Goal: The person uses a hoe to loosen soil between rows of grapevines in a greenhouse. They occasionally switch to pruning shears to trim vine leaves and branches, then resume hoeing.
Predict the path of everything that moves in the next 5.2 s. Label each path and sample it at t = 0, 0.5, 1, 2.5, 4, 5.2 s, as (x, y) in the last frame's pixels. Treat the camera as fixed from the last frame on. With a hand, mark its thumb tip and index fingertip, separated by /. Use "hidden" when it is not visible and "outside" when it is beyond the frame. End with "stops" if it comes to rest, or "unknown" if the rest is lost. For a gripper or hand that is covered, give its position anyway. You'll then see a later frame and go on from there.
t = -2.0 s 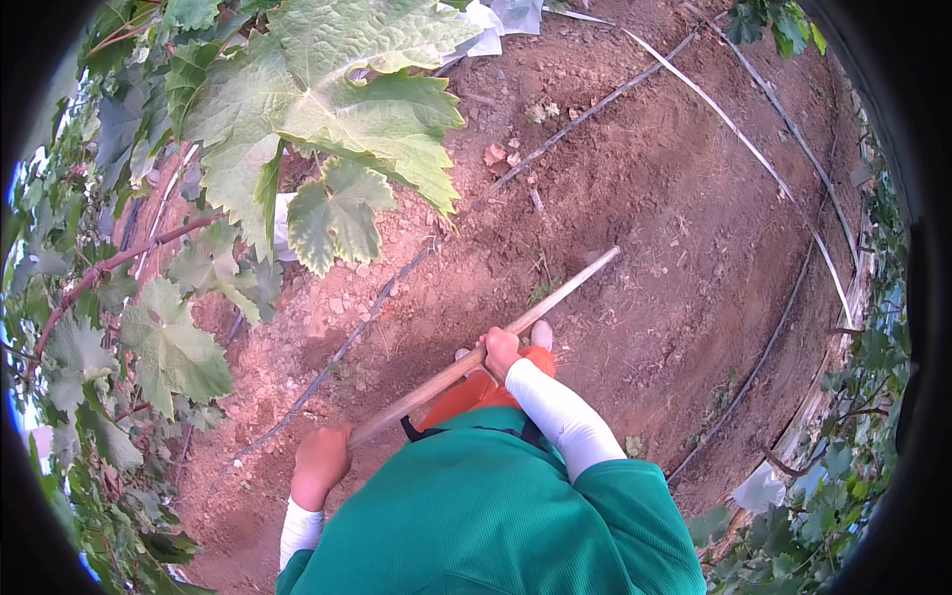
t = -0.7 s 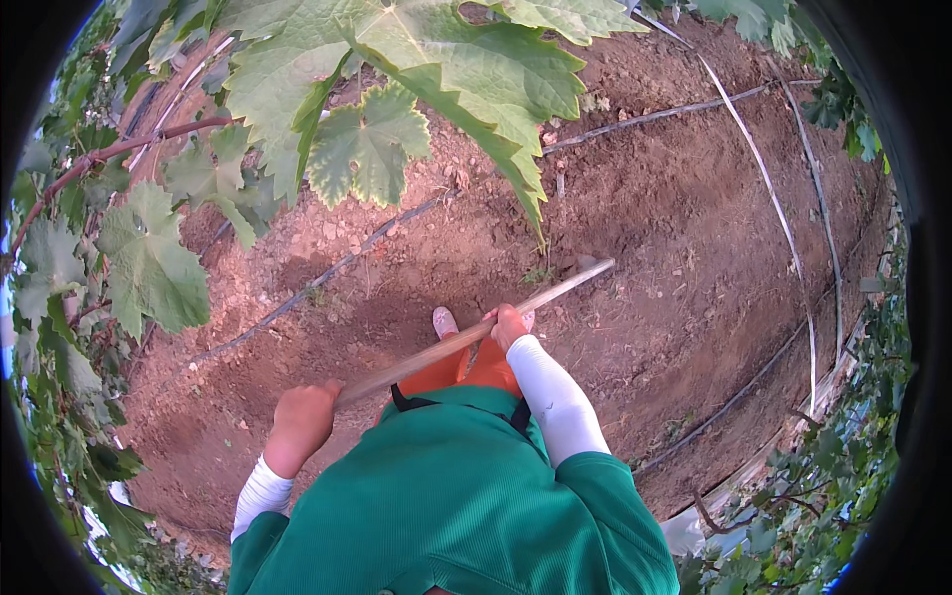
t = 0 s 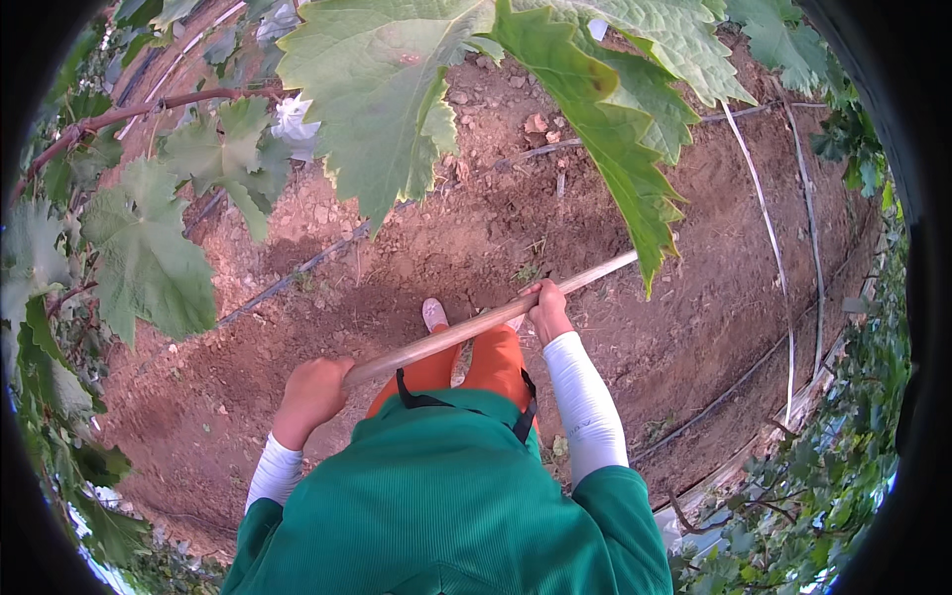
long wooden-handled hoe: (488, 320) (437, 327) (385, 319) (499, 349) (464, 357) (422, 359)
left hand: (343, 387)/(346, 376) (275, 386)/(286, 377) (201, 406)/(201, 396) (376, 401)/(376, 390) (349, 408)/(350, 402) (319, 418)/(318, 407)
right hand: (539, 281)/(538, 284) (465, 305)/(465, 304) (427, 285)/(425, 291) (549, 310)/(548, 313) (515, 323)/(510, 324) (470, 319)/(469, 320)

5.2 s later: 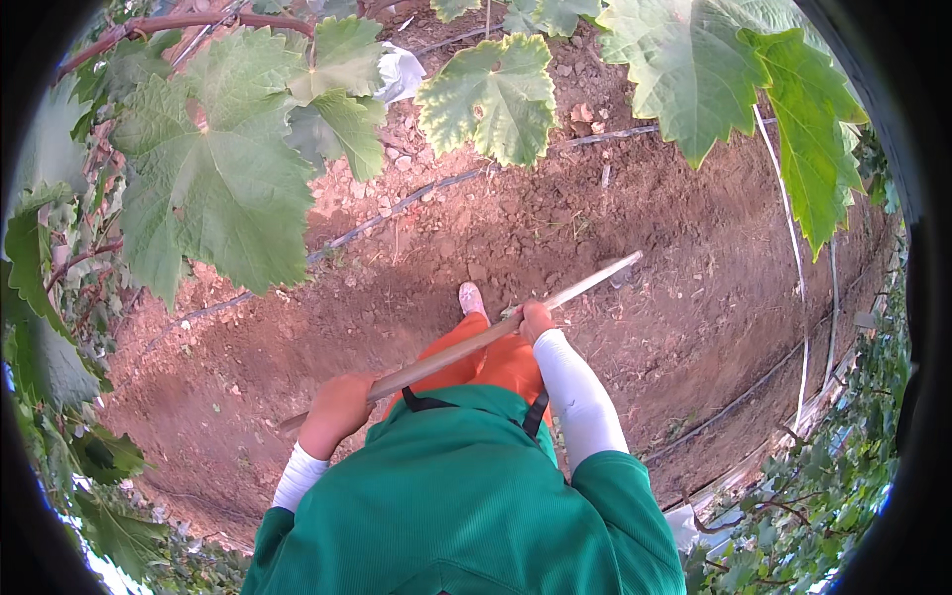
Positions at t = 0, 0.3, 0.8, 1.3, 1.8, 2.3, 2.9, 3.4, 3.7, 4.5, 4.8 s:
long wooden-handled hoe: (479, 341) (415, 340) (468, 316) (588, 372) (622, 354) (638, 318) (696, 257) (801, 231) (774, 227) (783, 219) (767, 227)
left hand: (373, 401)/(372, 390) (287, 419)/(286, 408) (312, 443)/(303, 423) (548, 453)/(538, 436) (609, 436)/(602, 423) (672, 382)/(670, 359) (696, 241)/(671, 218) (767, 246)/(758, 235) (764, 244)/(754, 231) (762, 254)/(752, 244) (774, 249)/(764, 239)
right hand: (520, 303)/(518, 304) (446, 303)/(449, 300) (481, 276)/(477, 276) (596, 328)/(594, 330) (614, 313)/(613, 314) (620, 291)/(617, 286) (674, 251)/(671, 250) (801, 219)/(798, 221) (757, 214)/(754, 214) (759, 204)/(759, 208) (743, 214)/(742, 214)

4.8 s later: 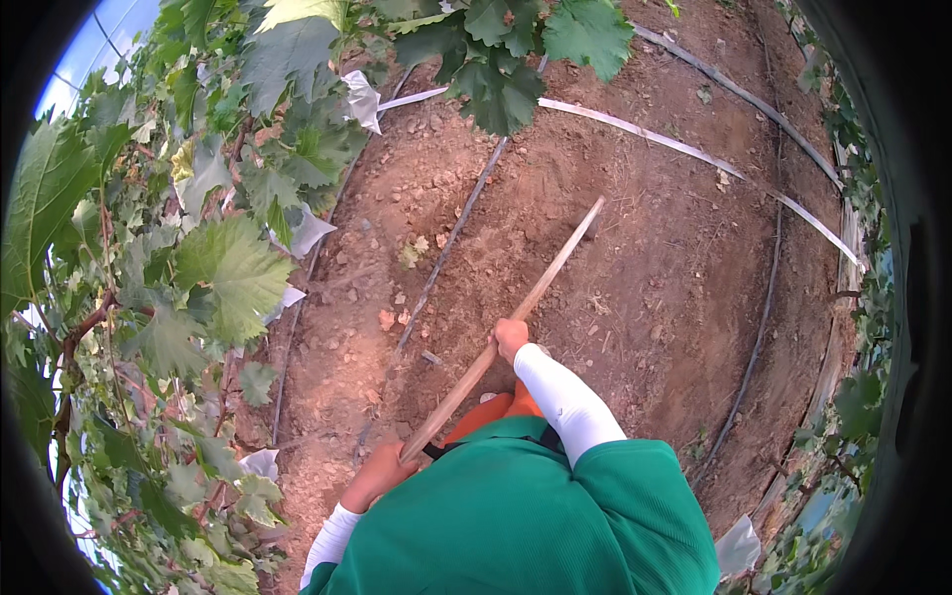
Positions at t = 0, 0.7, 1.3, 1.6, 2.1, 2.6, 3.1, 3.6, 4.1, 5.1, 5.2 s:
long wooden-handled hoe: (497, 342) (435, 359) (511, 273) (479, 337) (452, 332) (479, 357) (405, 373) (497, 324) (422, 392) (435, 424) (433, 423)
left hand: (420, 462)/(411, 457) (349, 498)/(340, 494) (445, 398)/(435, 395) (402, 462)/(396, 456) (389, 484)/(382, 475) (391, 476)/(383, 470) (317, 513)/(310, 505) (411, 456)/(406, 449) (328, 511)/(320, 503) (344, 517)/(339, 508) (340, 520)/(335, 511)
right hand: (498, 320)/(494, 326) (441, 337)/(440, 340) (520, 244)/(517, 252) (483, 317)/(481, 323) (448, 313)/(446, 321) (486, 336)/(481, 340) (405, 353)/(402, 356) (503, 303)/(498, 308) (433, 368)/(430, 369) (440, 404)/(438, 403) (436, 408)/(434, 408)

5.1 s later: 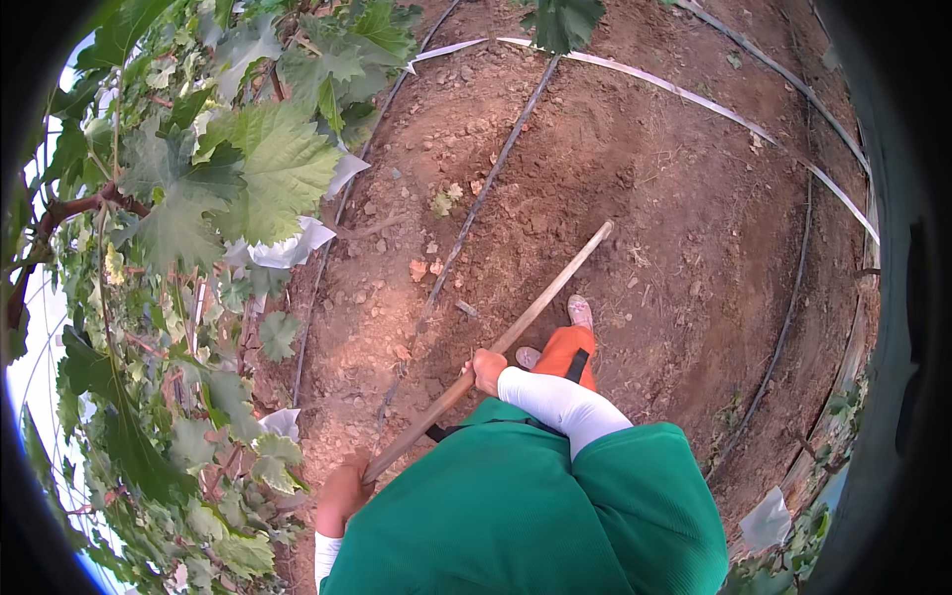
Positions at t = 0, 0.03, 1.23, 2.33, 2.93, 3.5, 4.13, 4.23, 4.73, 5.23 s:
long wooden-handled hoe: (480, 369) (479, 367) (522, 322) (549, 373) (522, 435) (481, 444) (505, 444) (491, 447) (442, 455) (535, 388)
left hand: (377, 476)/(371, 466) (372, 479)/(367, 469) (457, 422)/(452, 415) (512, 509)/(505, 503) (484, 563)/(482, 558) (450, 580)/(439, 574) (443, 575)/(436, 567) (438, 579)/(429, 572) outside/(393, 588) (486, 518)/(478, 510)
right hand: (483, 349)/(480, 349) (478, 355)/(476, 354) (515, 301)/(511, 310) (547, 328)/(549, 335) (524, 395)/(526, 394) (488, 387)/(494, 389) (516, 405)/(518, 405) (504, 405)/(506, 404) (453, 408)/(456, 410) (546, 341)/(547, 343)

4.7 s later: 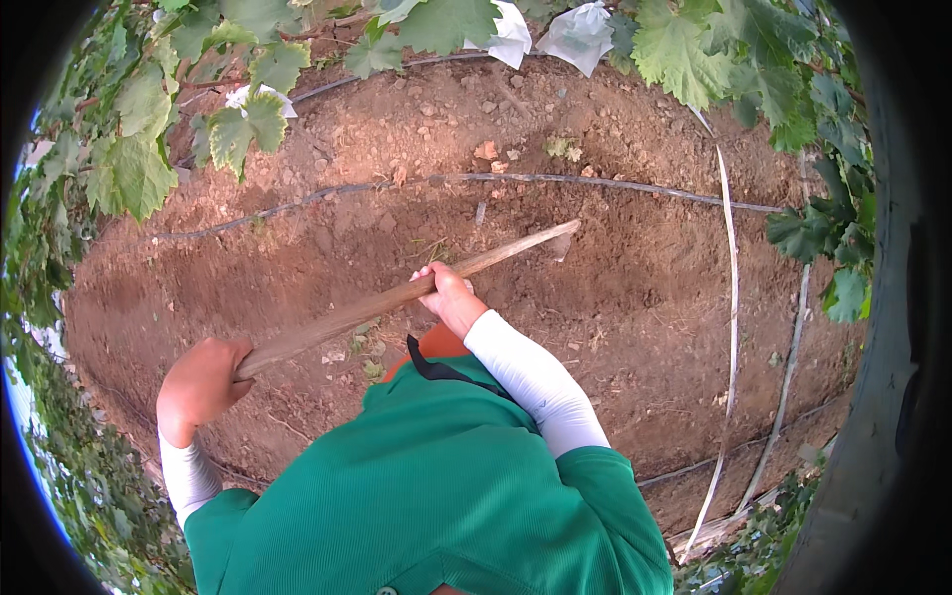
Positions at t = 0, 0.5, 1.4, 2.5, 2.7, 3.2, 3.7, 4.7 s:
long wooden-handled hoe: (405, 293) (499, 329) (455, 310) (428, 287) (447, 277) (514, 313) (608, 366) (725, 367)
left hand: (247, 388)/(242, 367) (372, 379)/(373, 366) (306, 414)/(305, 400) (283, 345)/(278, 332) (298, 323)/(295, 309) (410, 334)/(409, 311) (637, 465)/(645, 456) (797, 472)/(802, 460)
right hand: (426, 266)/(428, 271) (520, 309)/(520, 310) (464, 281)/(464, 286) (432, 272)/(433, 272) (448, 264)/(447, 264) (541, 287)/(537, 289) (606, 319)/(601, 320) (677, 323)/(675, 324)

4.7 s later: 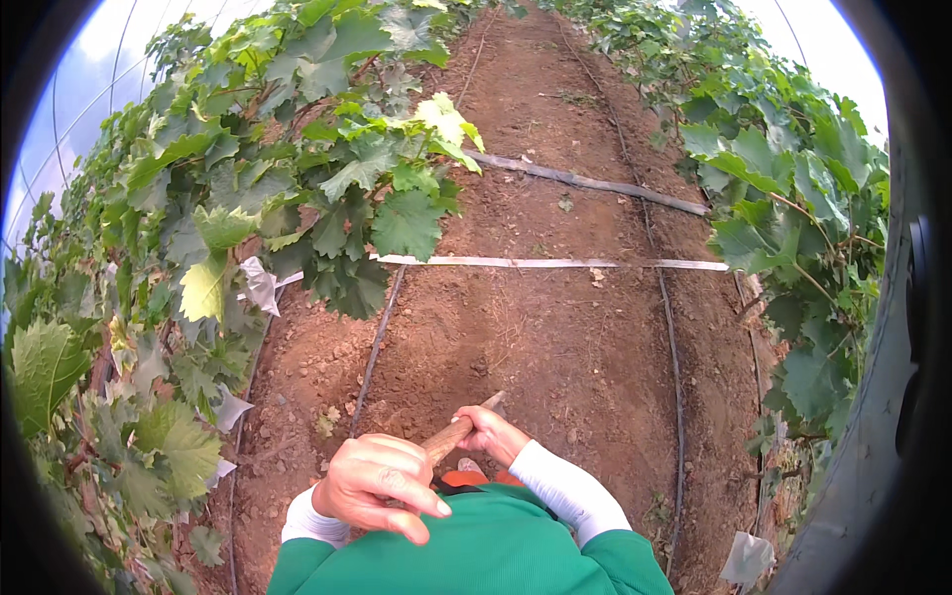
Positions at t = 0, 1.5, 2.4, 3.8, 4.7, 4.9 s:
long wooden-handled hoe: (452, 434) (564, 408) (555, 434) (557, 415) stops
pale pink shoe: hidden (422, 487) (407, 358) (407, 461) (423, 457) (426, 458)
left hand: (428, 544)/(443, 506) (416, 490)/(421, 500) (401, 387)/(390, 373) (407, 467)/(398, 474) (419, 464)/(411, 459) (425, 459)/(418, 455)
right hand: (453, 414)/(455, 416) (570, 411)/(565, 413) (549, 433)/(549, 436) (560, 424)/(557, 426) (563, 420)/(559, 423) (563, 416)/(561, 419)

